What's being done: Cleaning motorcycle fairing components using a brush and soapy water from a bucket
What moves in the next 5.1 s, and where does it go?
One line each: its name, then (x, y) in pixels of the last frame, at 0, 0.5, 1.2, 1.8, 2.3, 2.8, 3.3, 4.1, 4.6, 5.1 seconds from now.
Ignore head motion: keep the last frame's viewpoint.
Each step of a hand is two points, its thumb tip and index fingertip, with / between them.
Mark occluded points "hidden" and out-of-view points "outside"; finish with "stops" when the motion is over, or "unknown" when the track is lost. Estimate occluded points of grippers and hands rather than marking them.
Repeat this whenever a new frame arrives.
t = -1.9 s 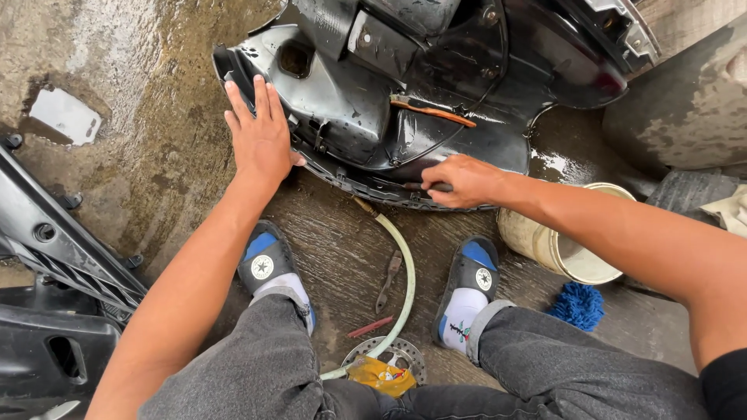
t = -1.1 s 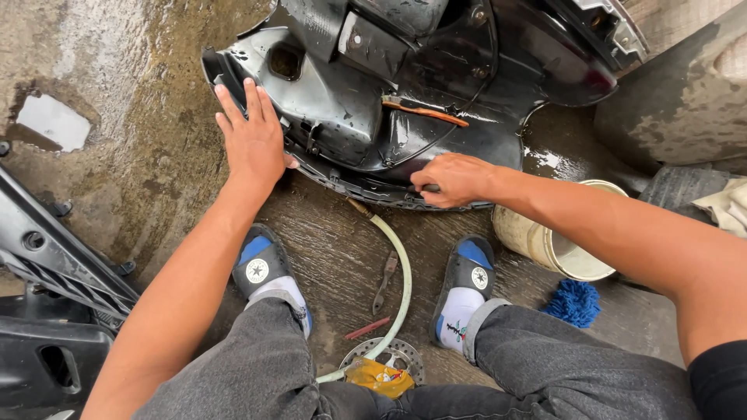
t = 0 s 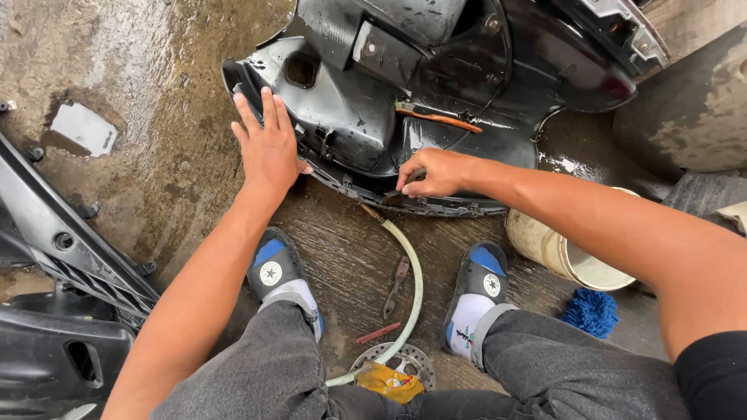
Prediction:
small dark-handled paintbrush: (406, 183) (413, 186) (401, 185) (412, 180) (421, 179) (430, 179) (452, 184) (415, 190) (422, 187) (384, 191)
right hand: (406, 192)/(403, 192) (408, 193)/(408, 194) (407, 191)/(400, 189) (404, 195)/(405, 193) (412, 191)/(415, 191) (430, 184)/(430, 183) (449, 191)/(448, 192) (417, 195)/(410, 198) (421, 196)/(414, 197) (389, 199)/(380, 199)

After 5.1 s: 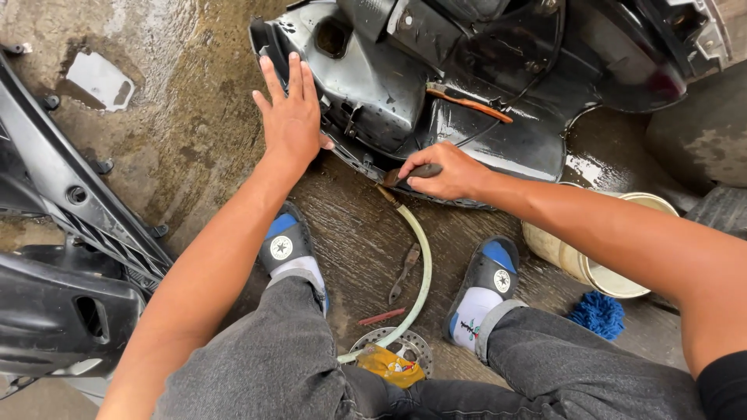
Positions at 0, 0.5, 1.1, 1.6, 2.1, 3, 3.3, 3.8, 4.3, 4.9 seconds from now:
small dark-handled paintbrush: (410, 174) (408, 164) (428, 170) (417, 175) (420, 182) (651, 232) (627, 220) (517, 183) (487, 187) (491, 188)
large glossy black motorcycle fairing: (465, 75) (468, 73) (473, 75) (471, 72) (469, 75) (473, 62) (479, 62) (470, 60) (471, 68) (471, 70)
right hand: (415, 182)/(405, 181) (411, 172)/(402, 172) (428, 175)/(421, 180) (420, 181)/(410, 183) (423, 189)/(410, 186) (643, 235)/(640, 233) (613, 223)/(614, 217) (515, 181)/(510, 173) (483, 185)/(479, 189) (493, 195)/(486, 184)

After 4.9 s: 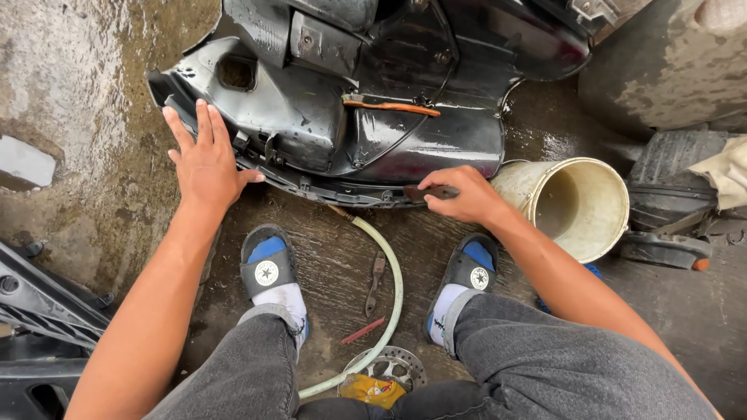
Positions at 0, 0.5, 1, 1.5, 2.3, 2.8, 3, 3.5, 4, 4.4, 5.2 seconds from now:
small dark-handled paintbrush: (428, 191) (414, 192) (415, 197) (424, 189) (420, 195) (380, 185) (366, 191) (354, 186) (378, 175) (419, 179) (422, 186)
right hand: (431, 197)/(423, 188) (411, 200)/(405, 194) (412, 204)/(404, 200) (420, 193)/(419, 184) (416, 199)/(411, 192) (377, 196)/(375, 189) (371, 200)/(375, 200) (363, 194)/(354, 186) (373, 185)/(378, 185) (420, 188)/(415, 182) (416, 193)/(412, 190)

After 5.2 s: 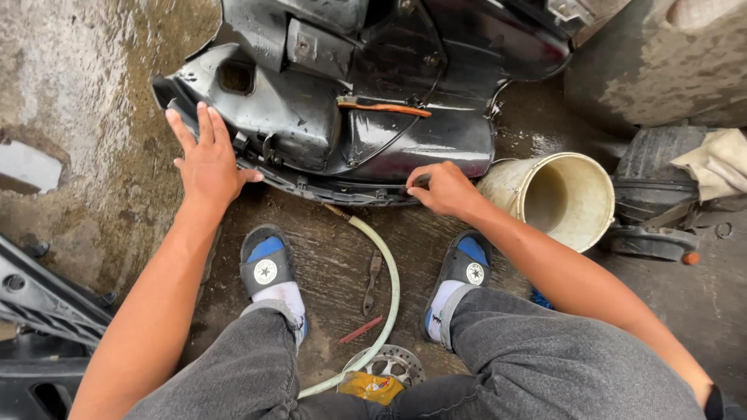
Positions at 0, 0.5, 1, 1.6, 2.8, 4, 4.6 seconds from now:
small dark-handled paintbrush: (418, 183) (621, 176) (563, 193) (461, 179) (447, 205) (433, 183) (437, 170)
right hand: (412, 190)/(408, 187) (617, 176)/(614, 171) (553, 199)/(547, 197) (456, 188)/(451, 180) (439, 206)/(440, 200) (431, 182)/(430, 187) (433, 176)/(435, 182)

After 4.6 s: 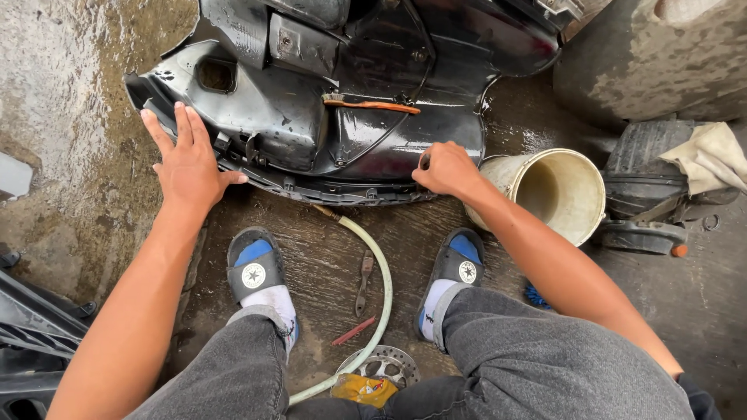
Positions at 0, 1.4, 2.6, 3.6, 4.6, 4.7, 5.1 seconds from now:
small dark-handled paintbrush: (424, 166) outside outside (480, 11) (558, 188) (554, 195) (564, 156)
large glossy black motorcycle fairing: (361, 79) (364, 43) (350, 48) (337, 57) (326, 60) (325, 61) (321, 67)
left hand: (243, 177)/(188, 112) (250, 161)/(221, 132) (238, 132)/(208, 119) (322, 195)/(326, 145) (316, 191)/(319, 148) stops
right hand: (420, 172)/(423, 178) outside outside outside (544, 191)/(541, 190) (542, 196)/(540, 194) (558, 153)/(556, 151)

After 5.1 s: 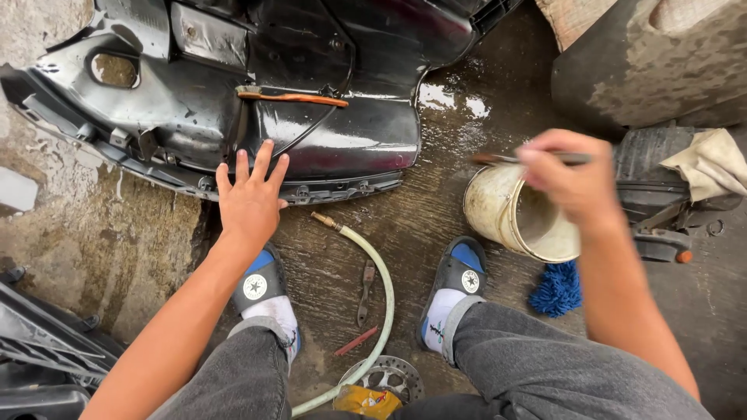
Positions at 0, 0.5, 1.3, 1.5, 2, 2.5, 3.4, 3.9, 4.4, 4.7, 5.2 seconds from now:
small dark-handled paintbrush: (528, 159) (374, 170) (394, 173) (382, 171) (371, 173) (415, 175) (426, 193) (419, 187) (400, 191) (425, 188) (369, 200)
right hand: (521, 157)/(519, 155) (368, 173)/(372, 174) (389, 171)/(391, 175) (375, 175)/(377, 177) (364, 175)/(370, 180) (409, 177)/(406, 174) (426, 191)/(423, 189) (413, 187)/(414, 184) (395, 195)/(396, 191) (419, 186)/(421, 185) (370, 210)/(371, 198)

